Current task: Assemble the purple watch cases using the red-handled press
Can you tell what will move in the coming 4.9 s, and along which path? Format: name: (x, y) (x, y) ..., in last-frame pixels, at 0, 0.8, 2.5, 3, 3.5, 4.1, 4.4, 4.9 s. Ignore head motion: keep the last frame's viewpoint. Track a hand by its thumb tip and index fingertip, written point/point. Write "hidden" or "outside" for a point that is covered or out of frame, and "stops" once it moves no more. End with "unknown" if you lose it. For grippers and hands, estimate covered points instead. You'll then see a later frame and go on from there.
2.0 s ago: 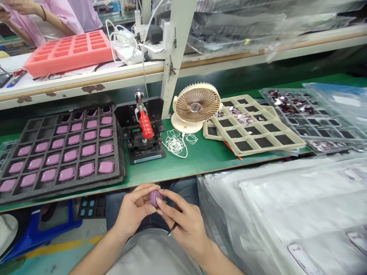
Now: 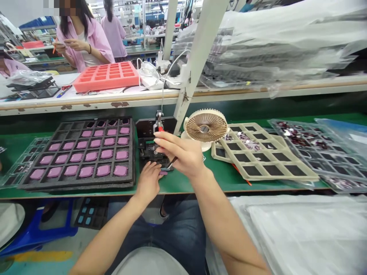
black tweezers: (171, 163) hidden (99, 119) (157, 90) (168, 164) (206, 181) (189, 180) (179, 188)
red press handle: (160, 130) (155, 96) (155, 96) (157, 83) (159, 135) stops
purple watch case: (162, 173) (153, 180) hidden (154, 156) hidden hidden hidden hidden
purple watch case: hidden (153, 158) (74, 135) stops
purple watch case: (125, 121) (125, 121) (125, 121) (125, 121) (125, 121) (123, 119) (121, 118) (125, 167)
left hand: (159, 174)/(165, 170) (152, 183)/(154, 173) (160, 165)/(157, 153) (157, 179)/(156, 166) (119, 139)/(125, 138) (130, 120)/(126, 117) (125, 116)/(123, 116) (129, 162)/(130, 154)
right hand: (158, 148)/(152, 137) (158, 161)/(153, 154) (87, 109)/(99, 115) (149, 97)/(149, 86) (160, 148)/(157, 139) (198, 171)/(187, 178) (198, 171)/(180, 175) (167, 186)/(166, 181)

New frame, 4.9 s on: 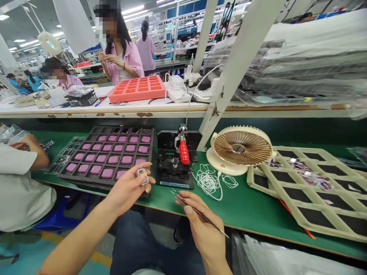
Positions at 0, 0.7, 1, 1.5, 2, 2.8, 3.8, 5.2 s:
black tweezers: (200, 214) (195, 241) (195, 247) (209, 231) (241, 198) hidden (193, 254) outside
purple watch case: (143, 177) (165, 205) (166, 207) (170, 207) (175, 214) (170, 228) (169, 206) (210, 263)
left hand: (147, 173)/(149, 165) (173, 206)/(173, 197) (174, 210)/(175, 197) (171, 204)/(175, 200) (172, 207)/(179, 204) (168, 216)/(174, 215) (168, 202)/(168, 194) (196, 246)/(198, 237)
right hand: (186, 208)/(185, 202) (176, 221)/(171, 213) (176, 225)/(172, 218) (194, 218)/(195, 211) (227, 183)/(224, 185) (318, 171)/(335, 172) (180, 224)/(176, 220) outside

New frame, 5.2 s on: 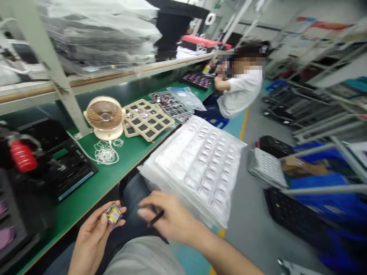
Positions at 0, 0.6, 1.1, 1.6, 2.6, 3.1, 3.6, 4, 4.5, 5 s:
black tweezers: (156, 218) (210, 157) (131, 198) (123, 197) (118, 232) (113, 241) (106, 231) (108, 202) (70, 179) (29, 156)
red press handle: (22, 155) (22, 155) (22, 155) (22, 155) (22, 155) (22, 155) (22, 155) (22, 155) (33, 154) (7, 125)
purple watch case: (114, 215) (122, 215) (107, 221) (98, 227) (89, 228) (89, 226) (90, 224) (92, 206) (81, 179) (84, 184)
purple watch back cover: hidden hidden (112, 203) (104, 212) (91, 225) (90, 224) (89, 223) (91, 206) hidden hidden
left hand: (108, 213)/(110, 202) (119, 211)/(122, 201) (103, 222)/(108, 207) (92, 231)/(99, 213) (88, 240)/(86, 216) (88, 238)/(87, 214) (83, 226)/(82, 217) (92, 214)/(87, 202) (79, 188)/(85, 178) (80, 189)/(85, 181)
right hand: (146, 205)/(143, 201) (205, 159)/(206, 157) (114, 202)/(118, 204) (105, 215)/(109, 211) (98, 232)/(89, 230) (101, 230)/(87, 230) (94, 228)/(95, 224) (92, 207)/(106, 212) (53, 167)/(35, 156) outside

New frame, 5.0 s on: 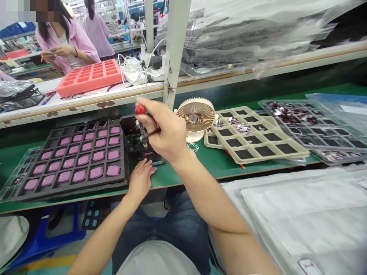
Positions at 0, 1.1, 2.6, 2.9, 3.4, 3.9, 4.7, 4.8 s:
black tweezers: (151, 134) (171, 161) hidden (127, 69) (162, 154) (179, 174) (151, 200) (152, 201)
red press handle: (140, 110) (135, 87) hidden (141, 93) (144, 133) stops
purple watch case: hidden (166, 155) (51, 146) stops
purple watch case: (154, 169) hidden hidden (145, 154) hidden hidden hidden hidden
purple watch case: (103, 124) (103, 124) (103, 124) (103, 124) (103, 124) (112, 143) (132, 189) (133, 189)
left hand: (151, 170)/(156, 167) (145, 155)/(151, 151) unknown
right hand: (142, 117)/(135, 104) (165, 158)/(164, 152) (58, 91)/(83, 99) (115, 67)/(129, 85) (150, 144)/(143, 137) (188, 162)/(173, 169) (136, 194)/(127, 191) (137, 195)/(129, 192)

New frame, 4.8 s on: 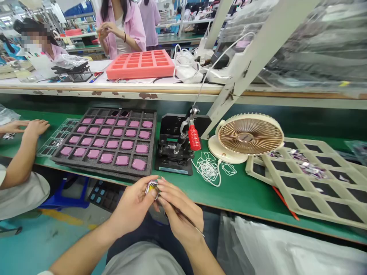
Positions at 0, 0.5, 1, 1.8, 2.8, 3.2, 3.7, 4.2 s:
black tweezers: (183, 217) (189, 226) (233, 211) hidden outside (294, 181) (197, 210) (187, 208)
purple watch case: (153, 189) (158, 192) (160, 190) (177, 213) (178, 207) (169, 185) (166, 189) (166, 192)
left hand: (159, 188)/(161, 179) (168, 192)/(168, 180) (165, 186)/(170, 178) (180, 210)/(184, 204) (180, 203)/(183, 199) (166, 183)/(167, 179) (171, 198)/(165, 183) (169, 199)/(166, 187)
right hand: (163, 200)/(160, 196) (170, 206)/(165, 203) (214, 191)/(215, 186) (319, 156)/(326, 161) (349, 150)/(341, 151) (182, 203)/(181, 203) (182, 199)/(178, 202) (174, 198)/(178, 204)

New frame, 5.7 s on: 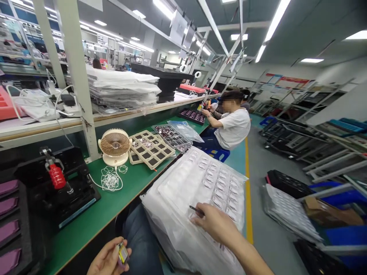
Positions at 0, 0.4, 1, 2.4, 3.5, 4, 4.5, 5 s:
black tweezers: (197, 211) (141, 229) (111, 229) (101, 270) hidden (76, 132) (102, 171) (116, 192)
red press handle: (57, 176) (57, 176) (57, 176) (57, 176) (51, 167) (41, 126) stops
purple watch case: hidden hidden hidden hidden hidden (73, 195) (75, 196) (105, 188)
purple watch case: hidden (120, 263) (84, 268) (80, 249) (86, 212) (86, 214) (80, 235) hidden
purple watch back cover: hidden (128, 232) (92, 244) (81, 247) (86, 212) (86, 214) (80, 235) hidden
right hand: (197, 216)/(201, 219) (130, 228)/(132, 231) (95, 241)/(95, 246) (92, 254)/(85, 246) (60, 188)/(44, 180) (62, 135)/(65, 129) (80, 196)/(74, 194) (102, 194)/(103, 185)

